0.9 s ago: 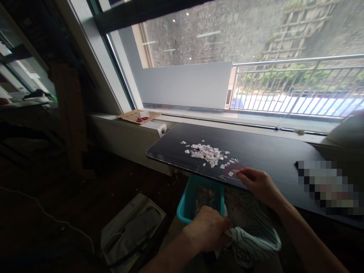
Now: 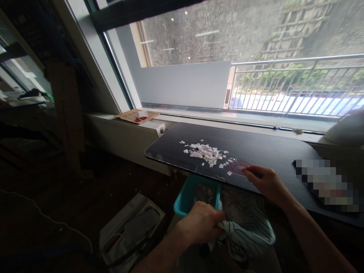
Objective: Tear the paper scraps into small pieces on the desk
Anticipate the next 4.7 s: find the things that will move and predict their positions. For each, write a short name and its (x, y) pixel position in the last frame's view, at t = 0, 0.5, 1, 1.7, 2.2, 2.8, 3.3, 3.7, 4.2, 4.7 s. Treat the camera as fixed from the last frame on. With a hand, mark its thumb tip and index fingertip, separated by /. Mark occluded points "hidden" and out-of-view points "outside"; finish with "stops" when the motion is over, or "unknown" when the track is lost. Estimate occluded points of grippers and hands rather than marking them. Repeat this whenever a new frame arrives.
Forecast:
translucent red protractor: (238, 168) (228, 163) (236, 170) (237, 176) (239, 161) (237, 162) (234, 169) (230, 169) (230, 172) (230, 167)
teal plastic bin: (197, 197) (188, 196) (189, 197) (189, 198) (193, 201) (193, 200) (198, 200) (208, 203) (207, 200) (205, 198)
striped bag: (247, 226) (233, 224) (235, 223) (236, 223) (240, 228) (240, 231) (250, 229) (262, 239) (261, 235) (258, 232)
left hand: (221, 233)/(219, 225) (208, 226)/(207, 224) (209, 226)/(207, 224) (211, 224)/(209, 224) (213, 237)/(213, 231) (215, 239)/(213, 232) (222, 241)/(220, 233) (233, 249)/(230, 239) (231, 241)/(229, 231) (231, 239)/(226, 230)
right hand: (242, 172)/(240, 173) (235, 165)/(234, 169) (241, 173)/(240, 176) (243, 177)/(240, 180) (242, 165)/(241, 167) (241, 165)/(239, 167) (240, 172)/(238, 174) (236, 172)/(233, 174) (234, 176)/(233, 178) (235, 172)/(233, 173)

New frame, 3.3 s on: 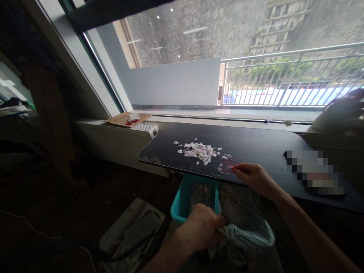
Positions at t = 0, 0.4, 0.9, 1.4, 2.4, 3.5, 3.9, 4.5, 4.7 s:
translucent red protractor: (228, 166) (225, 165) (224, 169) (224, 164) (232, 157) (240, 173) (241, 172) (233, 153) (229, 160)
teal plastic bin: (195, 199) (205, 201) (203, 198) (201, 197) (192, 197) (191, 197) (191, 197) (195, 199) (195, 196)
striped bag: (246, 224) (258, 232) (257, 228) (254, 226) (240, 223) (240, 221) (240, 221) (244, 223) (245, 221)
left hand: (221, 238)/(218, 230) (231, 245)/(228, 236) (229, 238)/(227, 228) (228, 236)/(224, 227) (214, 231)/(210, 227) (214, 228)/(212, 223) (215, 225)/(212, 222) (218, 229)/(215, 225) (219, 231)/(216, 224)
right hand: (234, 168)/(233, 170) (230, 169)/(228, 170) (228, 173)/(227, 175) (230, 169)/(228, 169) (238, 160)/(236, 161) (248, 176)/(246, 179) (248, 174)/(246, 175) (238, 157)/(237, 157) (235, 165)/(233, 164)

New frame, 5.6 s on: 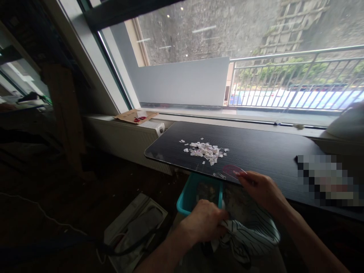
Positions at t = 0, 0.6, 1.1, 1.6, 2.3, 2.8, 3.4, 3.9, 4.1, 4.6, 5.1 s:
translucent red protractor: (233, 172) (225, 172) (226, 159) (230, 159) (221, 160) (230, 163) (236, 169) (240, 173) (242, 173) (239, 176) (237, 171)
teal plastic bin: (200, 196) (200, 195) (193, 196) (192, 196) (192, 196) (192, 197) (187, 195) stops
striped bag: (250, 224) (250, 223) (241, 225) (239, 224) (238, 223) (239, 224) (235, 220) stops
left hand: (225, 232)/(223, 223) (224, 230)/(223, 221) (215, 234)/(212, 226) (213, 231)/(211, 226) (212, 231)/(211, 226) (213, 232)/(211, 227) (209, 221)/(207, 220) stops
right hand: (238, 178)/(236, 178) (232, 178)/(230, 181) (230, 165)/(229, 165) (236, 164)/(234, 165) (227, 164)/(226, 167) (236, 165)/(235, 167) (244, 172)/(242, 175) (245, 175)/(243, 179) (250, 178)/(247, 178) (246, 181)/(243, 181) (247, 177)/(244, 174)

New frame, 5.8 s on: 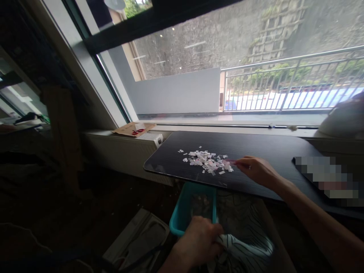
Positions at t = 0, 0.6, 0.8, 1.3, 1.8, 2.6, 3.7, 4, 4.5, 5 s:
translucent red protractor: (227, 162) (238, 164) (241, 166) (244, 170) (237, 174) (233, 176) (237, 168) (239, 169) stops
teal plastic bin: (193, 211) (195, 209) (193, 210) (201, 211) (213, 212) (210, 210) (200, 209) stops
striped bag: (245, 237) (244, 236) (243, 237) (258, 243) (273, 249) (269, 243) (258, 238) (257, 239) stops
left hand: (219, 247)/(217, 242) (220, 242)/(218, 240) (218, 242)/(215, 241) (229, 251)/(225, 246) (242, 261)/(238, 252) (240, 254)/(237, 244) (228, 252)/(224, 243) (226, 253)/(223, 243) (225, 252)/(222, 245) (224, 250)/(222, 245)
right hand: (238, 165)/(235, 166) (246, 169)/(241, 169) (247, 170)/(243, 172) (251, 174)/(248, 176) (243, 179)/(242, 183) (239, 180)/(240, 187) (243, 174)/(242, 176) (245, 174)/(244, 177) (250, 176)/(249, 179) (248, 175)/(248, 178)

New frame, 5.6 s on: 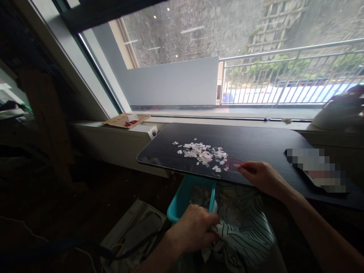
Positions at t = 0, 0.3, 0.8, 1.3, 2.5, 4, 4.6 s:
translucent red protractor: (233, 165) (228, 165) (222, 162) (235, 169) (234, 165) (225, 171) (234, 158)
teal plastic bin: (192, 200) (192, 200) (190, 200) (192, 199) (205, 198) (199, 197) (192, 199)
striped bag: (245, 227) (244, 227) (240, 226) (243, 223) (261, 228) (250, 223) (243, 226)
left hand: (216, 237)/(214, 230) (215, 237)/(214, 230) (212, 234)/(211, 228) (215, 225)/(212, 224) (229, 234)/(227, 226) (222, 227)/(220, 220) (214, 234)/(212, 228)
right hand: (241, 170)/(240, 172) (234, 169)/(234, 173) (229, 166)/(231, 173) (242, 174)/(242, 177) (241, 168)/(240, 171) (233, 175)/(234, 180) (240, 163)/(238, 165)

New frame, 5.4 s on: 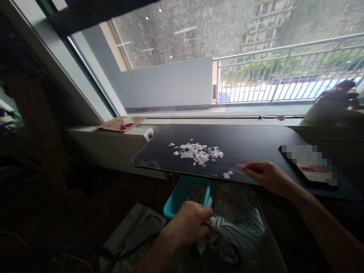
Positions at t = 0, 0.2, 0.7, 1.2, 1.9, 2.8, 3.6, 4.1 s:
translucent red protractor: (238, 165) (236, 166) (240, 165) (236, 163) (229, 161) (245, 173) (242, 175) (225, 169)
teal plastic bin: (188, 198) (188, 197) (188, 198) (188, 198) (187, 197) (193, 197) (192, 198) (201, 197)
striped bag: (237, 222) (237, 222) (237, 221) (237, 222) (236, 221) (244, 223) (244, 224) (255, 224)
left hand: (208, 227)/(207, 225) (208, 226)/(206, 225) (208, 226)/(207, 225) (208, 226)/(208, 224) (209, 226)/(209, 224) (216, 225)/(215, 223) (215, 225)/(213, 224) (225, 231)/(224, 222)
right hand: (246, 170)/(244, 173) (243, 172)/(240, 174) (247, 170)/(245, 173) (243, 167)/(241, 170) (237, 166)/(236, 170) (254, 178)/(254, 182) (252, 182)/(253, 188) (232, 171)/(232, 177)

